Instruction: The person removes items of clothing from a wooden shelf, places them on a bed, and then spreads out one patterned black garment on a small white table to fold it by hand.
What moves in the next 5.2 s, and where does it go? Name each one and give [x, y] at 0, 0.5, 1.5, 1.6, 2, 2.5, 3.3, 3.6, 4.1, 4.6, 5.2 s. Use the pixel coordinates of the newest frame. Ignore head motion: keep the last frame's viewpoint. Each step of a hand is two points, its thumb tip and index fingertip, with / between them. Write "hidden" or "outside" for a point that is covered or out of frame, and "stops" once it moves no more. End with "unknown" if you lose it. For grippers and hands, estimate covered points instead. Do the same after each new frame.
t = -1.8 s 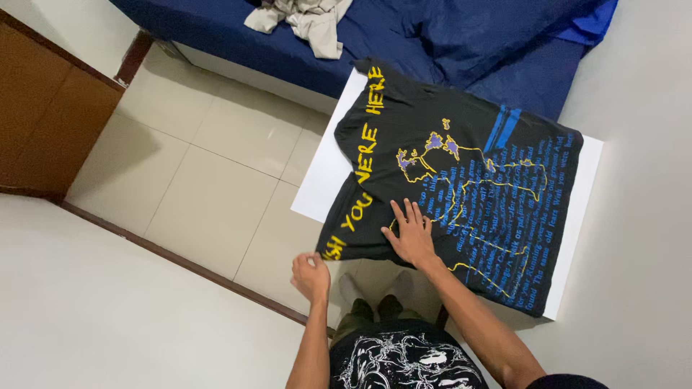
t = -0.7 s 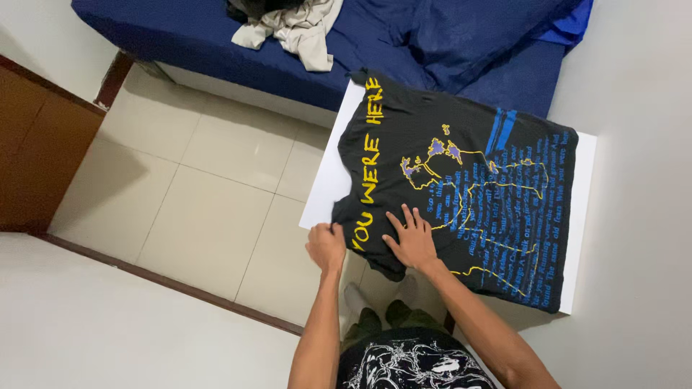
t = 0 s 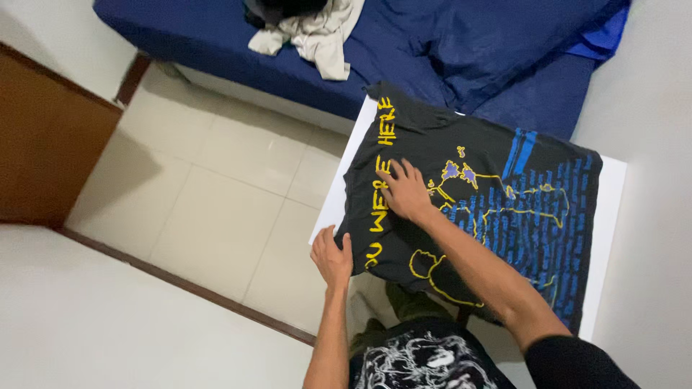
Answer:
black T-shirt with yellow and blue print: [465, 211] [453, 188] [453, 197] [455, 202] [467, 202] [466, 200] [465, 192] [467, 194] [463, 196] [467, 193] [477, 200]
left hand: [345, 239]/[331, 233] [367, 186]/[352, 169] [414, 138]/[410, 116] [417, 135]/[413, 112] [408, 140]/[401, 117] [428, 126]/[425, 103] [437, 124]/[437, 102] [439, 125]/[436, 102] [437, 125]/[435, 102] [437, 127]/[434, 102] [414, 148]/[407, 127]
right hand: [382, 195]/[380, 173] [373, 138]/[376, 114] [475, 130]/[487, 112] [496, 134]/[515, 118] [522, 134]/[531, 122] [547, 137]/[553, 131] [538, 126]/[543, 125] [522, 126]/[523, 128] [546, 134]/[552, 134] [567, 134]/[568, 128] [497, 168]/[510, 150]

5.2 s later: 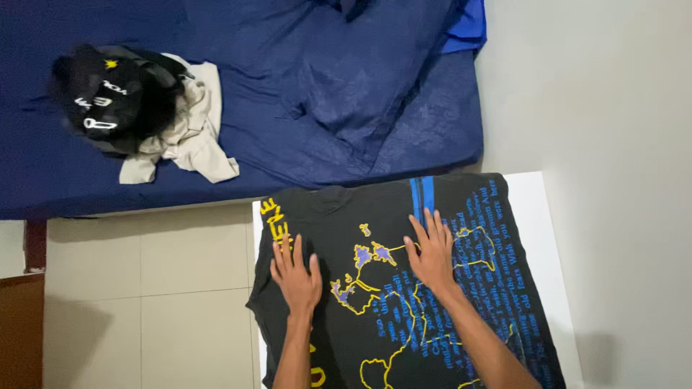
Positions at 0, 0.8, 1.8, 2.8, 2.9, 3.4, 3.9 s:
black T-shirt with yellow and blue print: [398, 290] [394, 303] [394, 338] [389, 291] [389, 291] [385, 280] [391, 277]
left hand: [314, 255]/[297, 235] [291, 347]/[283, 323] [398, 358]/[387, 332] [398, 285]/[380, 259] [400, 280]/[382, 253] [407, 233]/[393, 207] [411, 223]/[397, 199]
right hand: [407, 240]/[413, 217] [417, 343]/[431, 318] [482, 337]/[492, 311] [505, 236]/[512, 236] [507, 234]/[513, 232] [481, 175]/[486, 180] [491, 153]/[490, 164]

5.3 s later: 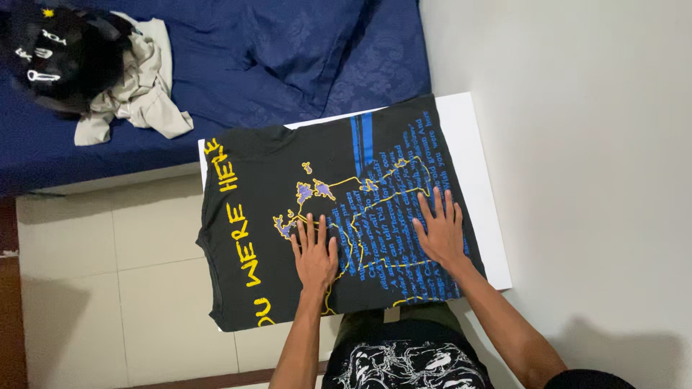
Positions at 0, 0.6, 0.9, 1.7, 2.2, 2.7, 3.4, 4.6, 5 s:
black T-shirt with yellow and blue print: [335, 216] [331, 226] [331, 222] [337, 222] [338, 225] [334, 245] [327, 259] [326, 255] [327, 253]
left hand: [333, 238]/[323, 216] [315, 295]/[300, 275] [293, 321]/[273, 304] [258, 325]/[254, 325] [273, 345]/[275, 335] [252, 353]/[264, 338] [250, 372]/[255, 359] [236, 372]/[244, 367] [257, 387]/[263, 385]
right hand: [416, 221]/[421, 195] [432, 264]/[443, 239] [403, 297]/[409, 268] [401, 314]/[398, 282] [384, 319]/[385, 290] [371, 331]/[369, 308] [440, 319]/[435, 308] [464, 327]/[456, 315] [464, 325]/[458, 316]

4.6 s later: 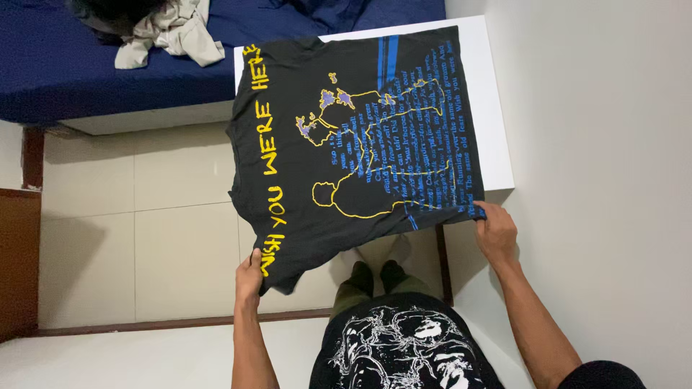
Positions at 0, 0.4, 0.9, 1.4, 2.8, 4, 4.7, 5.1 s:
black T-shirt with yellow and blue print: [355, 143] [356, 141] [355, 140] [354, 142] [364, 122] [344, 123] [338, 120] [339, 118]
left hand: [258, 252]/[264, 255] [277, 269]/[281, 273] [245, 249]/[255, 250] [263, 261]/[265, 254] [226, 159]/[226, 151] [263, 222]/[254, 215] [256, 210]/[256, 210] [257, 210]/[257, 211]
right hand: [482, 216]/[476, 202] [483, 213]/[478, 202] [495, 217]/[484, 205] [488, 220]/[480, 203] [489, 158]/[492, 149] [314, 171]/[309, 159] [281, 139]/[272, 124] [279, 150]/[273, 124]

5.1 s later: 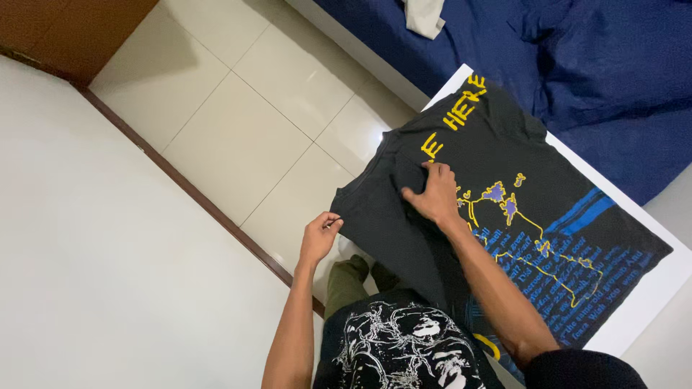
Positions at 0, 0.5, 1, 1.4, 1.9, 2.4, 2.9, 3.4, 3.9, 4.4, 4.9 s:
left hand: [340, 221]/[339, 219] [339, 222]/[337, 219] [339, 219]/[338, 218] [335, 220]/[334, 218] [335, 216]/[334, 215] [333, 215]/[331, 216] [339, 208]/[338, 208] [344, 205]/[340, 205] [405, 181]/[401, 171] [427, 159]/[421, 155] [428, 153]/[421, 150]
right hand: [408, 191]/[426, 164] [431, 176]/[424, 154] [408, 187]/[395, 172] [408, 176]/[421, 167] [383, 191]/[385, 169] [397, 188]/[402, 174] [405, 173]/[414, 163] [414, 173]/[421, 164] [457, 195]/[475, 186] [477, 198]/[482, 194] [482, 201]/[491, 196]

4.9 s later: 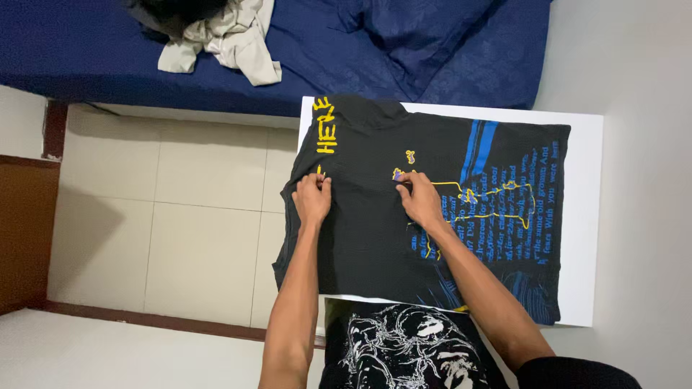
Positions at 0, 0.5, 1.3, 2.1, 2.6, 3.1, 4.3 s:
black T-shirt with yellow and blue print: [422, 207] [434, 209] [431, 231] [432, 235] [427, 228] [433, 232] [415, 227]
left hand: [328, 179]/[323, 180] [367, 221]/[363, 202] [462, 287]/[464, 274] [485, 291]/[490, 276] [485, 266]/[481, 262] [508, 286]/[518, 273] [525, 314]/[529, 311]
right hand: [397, 188]/[402, 178] [428, 220]/[441, 197] [550, 294]/[570, 287] [562, 290]/[562, 292] [570, 276]/[569, 283] [575, 307]/[578, 306] [534, 335]/[537, 332]

